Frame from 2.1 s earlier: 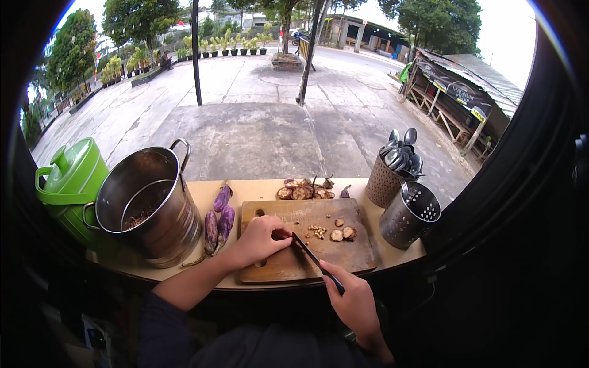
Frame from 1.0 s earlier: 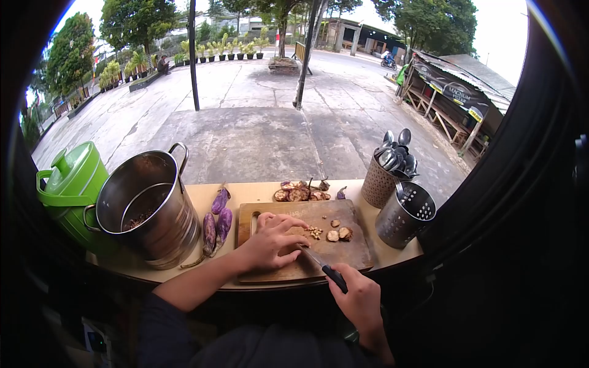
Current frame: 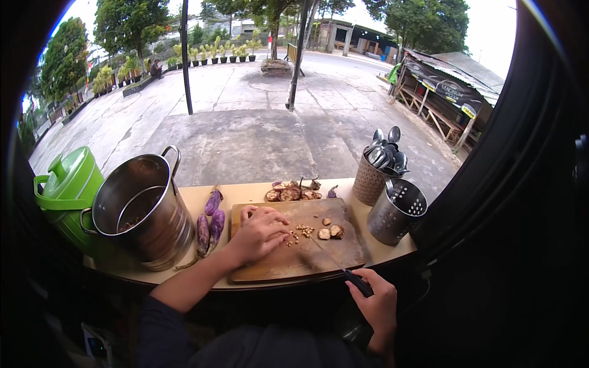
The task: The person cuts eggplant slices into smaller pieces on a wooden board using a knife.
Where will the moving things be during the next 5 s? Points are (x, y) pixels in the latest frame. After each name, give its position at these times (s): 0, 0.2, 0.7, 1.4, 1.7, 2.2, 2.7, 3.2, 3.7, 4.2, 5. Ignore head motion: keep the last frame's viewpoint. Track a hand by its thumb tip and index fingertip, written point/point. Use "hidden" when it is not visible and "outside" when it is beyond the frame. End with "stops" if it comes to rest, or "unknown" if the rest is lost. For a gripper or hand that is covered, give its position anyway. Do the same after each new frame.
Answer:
black-handled kitchen knife: (341, 267) (357, 268) (363, 272) (323, 277) (312, 259) (313, 258) (303, 270) (294, 271) (287, 261) (298, 270) (293, 270)
small round eggplant slice: (326, 222) (326, 222) (326, 222) (311, 222) (285, 236) (277, 243) stops
left hand: (286, 241)/(286, 235) (284, 236)/(282, 231) (323, 224)/(321, 220) (309, 221)/(304, 218) (281, 233)/(283, 226) (274, 245)/(272, 238) (273, 252)/(274, 245) (275, 256)/(274, 248) stops
right hand: (348, 283)/(354, 273) (363, 284)/(371, 275) (369, 291)/(377, 283) (332, 292)/(336, 279) (315, 269)/(316, 255) (322, 274)/(322, 258) (311, 286)/(312, 272) (301, 290)/(298, 269) (294, 276)/(291, 258) (305, 289)/(303, 272) (300, 290)/(297, 271)

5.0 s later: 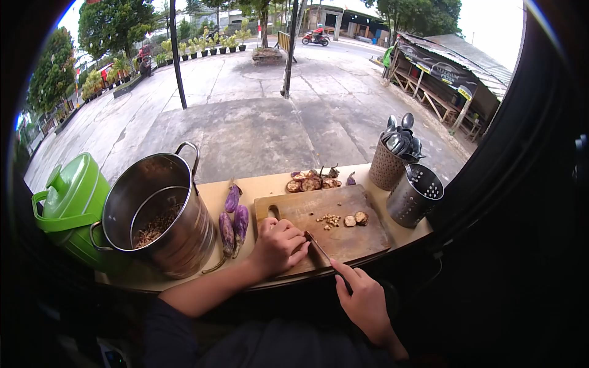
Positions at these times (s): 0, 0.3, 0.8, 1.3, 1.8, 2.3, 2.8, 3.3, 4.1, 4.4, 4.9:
left hand: (305, 247)/(302, 242) (305, 246)/(301, 242) (304, 246)/(302, 241) (305, 245)/(301, 243) (305, 245)/(300, 243) (304, 246)/(300, 243) (307, 248)/(299, 244) (304, 247)/(298, 245) (302, 244)/(301, 237) (304, 250)/(315, 235) (303, 246)/(310, 221)
right hand: (337, 279)/(334, 261) (332, 276)/(328, 256) (336, 281)/(332, 264) (336, 278)/(332, 261) (335, 274)/(332, 255) (328, 276)/(322, 257) (332, 282)/(329, 262) (333, 279)/(330, 262) (338, 283)/(334, 266) (345, 282)/(340, 264) (347, 277)/(342, 258)

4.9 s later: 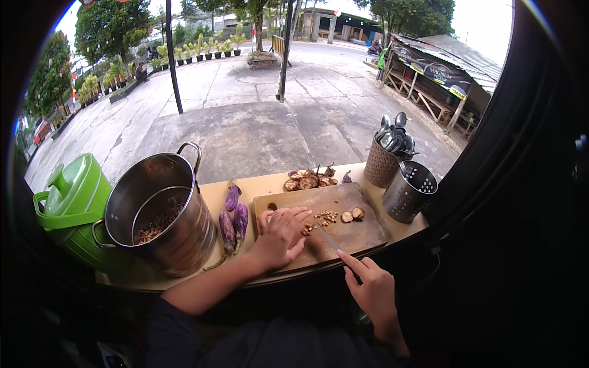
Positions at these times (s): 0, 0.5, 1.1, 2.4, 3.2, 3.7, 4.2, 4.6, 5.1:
black-handled kitchen knife: (338, 250) (334, 258) (333, 258) (331, 258) (327, 259) (332, 260) (324, 255) (332, 259) (329, 262)
left hand: (302, 241)/(308, 217) (300, 238)/(302, 229) (300, 237)/(299, 229) (299, 239)/(294, 230) stops
right hand: (346, 270)/(341, 251) (343, 274)/(338, 256) (342, 273)/(338, 256) (339, 274)/(336, 257) (334, 272)/(330, 256) (341, 277)/(338, 261) (332, 271)/(330, 256) (340, 273)/(337, 259) (338, 277)/(335, 262)

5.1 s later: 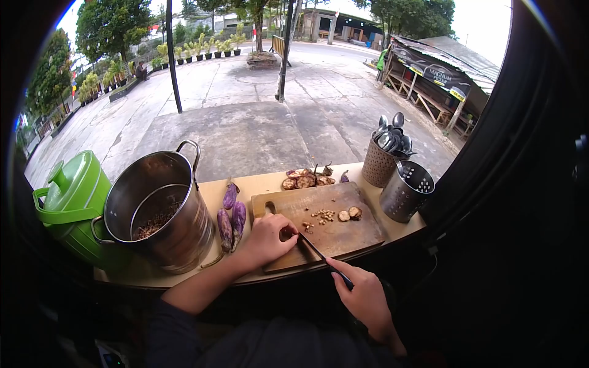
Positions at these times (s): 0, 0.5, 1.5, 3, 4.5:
left hand: (295, 238)/(291, 233) (295, 239)/(291, 234) (298, 238)/(306, 236) (297, 234)/(295, 227) (296, 235)/(295, 231)
right hand: (335, 275)/(331, 260) (329, 271)/(327, 256) (340, 276)/(336, 260) (337, 264)/(332, 248) (333, 267)/(330, 252)

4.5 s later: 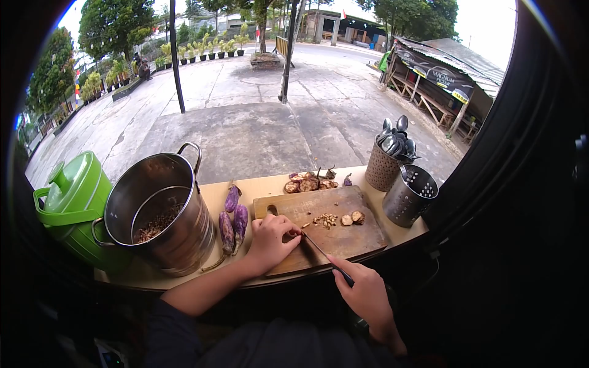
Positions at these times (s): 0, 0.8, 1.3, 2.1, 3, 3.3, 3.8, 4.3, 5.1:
black-handled kitchen knife: (328, 258) (332, 257) (338, 258) (341, 253) (346, 256) (344, 256) (342, 255) (349, 253) (347, 244)
small round eggplant slice: (301, 234) (302, 233) (307, 232) (310, 233) (313, 235) (312, 234) (311, 234) (312, 228) (308, 226)
right hand: (335, 272)/(332, 257) (340, 271)/(337, 256) (348, 274)/(345, 258) (350, 267)/(345, 251) (356, 269)/(351, 254) (353, 270)/(349, 254) (352, 269)/(348, 254) (360, 266)/(355, 251) (357, 258)/(352, 244)

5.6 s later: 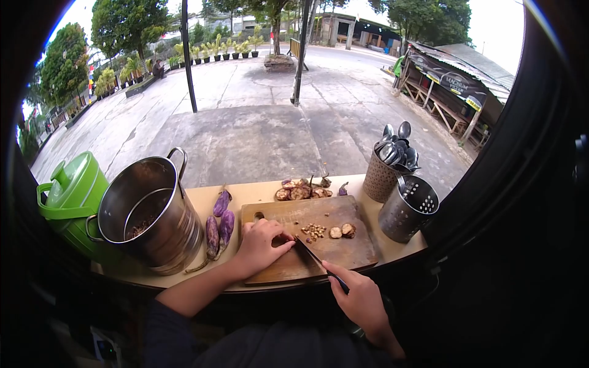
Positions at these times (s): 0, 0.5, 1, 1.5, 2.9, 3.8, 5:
black-handled kitchen knife: (322, 263) (321, 259) (320, 260) (323, 261) (320, 264) (317, 264) (365, 267)
right hand: (330, 279)/(327, 263) (329, 275)/(325, 259) (328, 275)/(324, 257) (330, 277)/(327, 259) (328, 279)/(324, 262) (326, 278)/(323, 263) (371, 281)/(376, 271)

